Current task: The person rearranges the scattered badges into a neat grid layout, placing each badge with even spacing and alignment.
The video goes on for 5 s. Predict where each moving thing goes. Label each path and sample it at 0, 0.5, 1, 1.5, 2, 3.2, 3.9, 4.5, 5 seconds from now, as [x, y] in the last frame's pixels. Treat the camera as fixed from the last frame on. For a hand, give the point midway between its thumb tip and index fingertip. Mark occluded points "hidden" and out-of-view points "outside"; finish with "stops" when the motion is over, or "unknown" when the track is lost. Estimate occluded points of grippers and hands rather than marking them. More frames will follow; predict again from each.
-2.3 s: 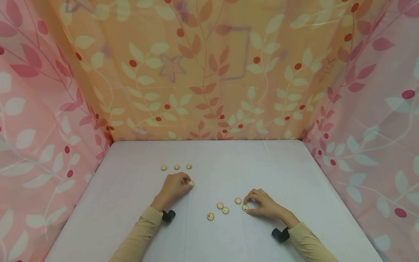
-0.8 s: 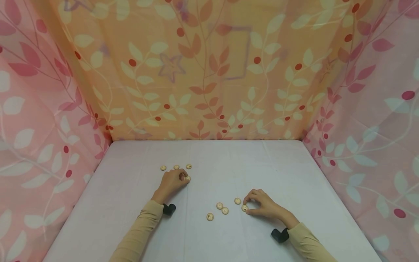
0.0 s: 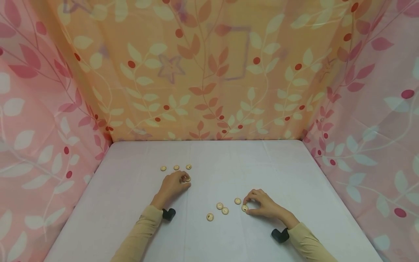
round cream badge with dark mark: [210, 217] [210, 217] [210, 217] [210, 217] [210, 217] [210, 216] [209, 216] [203, 210] [197, 205]
left hand: [188, 183] [195, 189] [203, 199] [210, 211] [213, 216] [212, 220] [211, 218] [205, 212] [198, 207]

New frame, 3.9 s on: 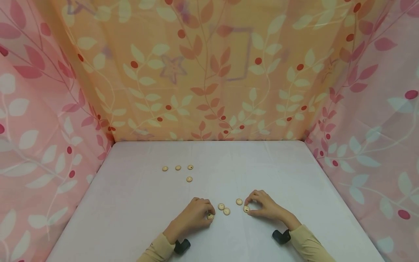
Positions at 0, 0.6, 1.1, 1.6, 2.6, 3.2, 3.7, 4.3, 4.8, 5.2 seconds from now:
round cream badge with dark mark: [211, 216] [204, 211] [198, 205] [194, 201] [184, 192] [180, 184] [178, 180] stops
left hand: [213, 219] [206, 212] [200, 207] [195, 203] [184, 193] [180, 186] [178, 181] stops

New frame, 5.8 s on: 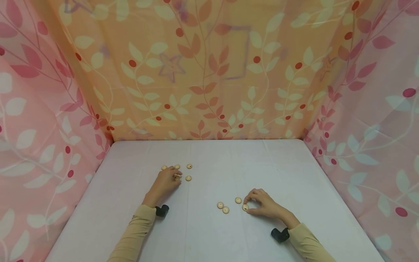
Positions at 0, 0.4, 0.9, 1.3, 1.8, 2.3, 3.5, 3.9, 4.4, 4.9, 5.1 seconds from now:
left hand: [179, 180] [178, 180] [177, 180] [176, 179] [178, 179] [186, 181] [207, 200] [214, 206] [219, 206] stops

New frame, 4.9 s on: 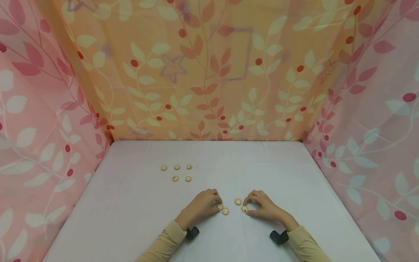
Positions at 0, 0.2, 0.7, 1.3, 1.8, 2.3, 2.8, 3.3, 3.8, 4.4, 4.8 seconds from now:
round cream badge: [220, 207] [220, 207] [219, 206] [217, 205] [209, 202] [202, 200] [193, 196] [184, 193] [177, 188] [175, 186] [174, 186]
left hand: [220, 208] [220, 209] [218, 208] [216, 207] [208, 204] [202, 202] [192, 198] [183, 194] [176, 190] [173, 187] [173, 188]

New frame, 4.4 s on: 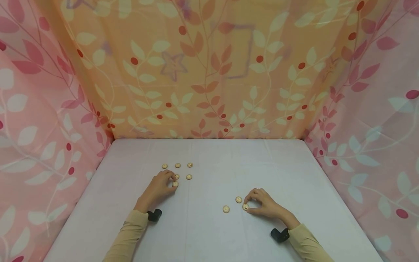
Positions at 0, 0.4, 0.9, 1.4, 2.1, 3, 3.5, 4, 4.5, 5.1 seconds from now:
round cream badge: [175, 184] [175, 184] [172, 183] [168, 181] [164, 178] stops
left hand: [174, 186] [174, 186] [172, 185] [167, 183] [162, 179] [161, 179] [160, 179] [161, 179] [163, 179] [175, 180]

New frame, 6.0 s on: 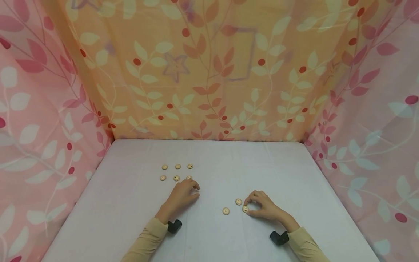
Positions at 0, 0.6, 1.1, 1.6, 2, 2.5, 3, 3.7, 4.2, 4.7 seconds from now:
round cream badge: [226, 211] [226, 211] [226, 211] [226, 211] [226, 211] [226, 211] [225, 214] [224, 214] [222, 209] [216, 205]
left hand: [198, 194] [212, 203] [221, 211] [225, 213] [225, 213] [225, 212] [223, 214] [223, 215] [221, 211] [214, 207]

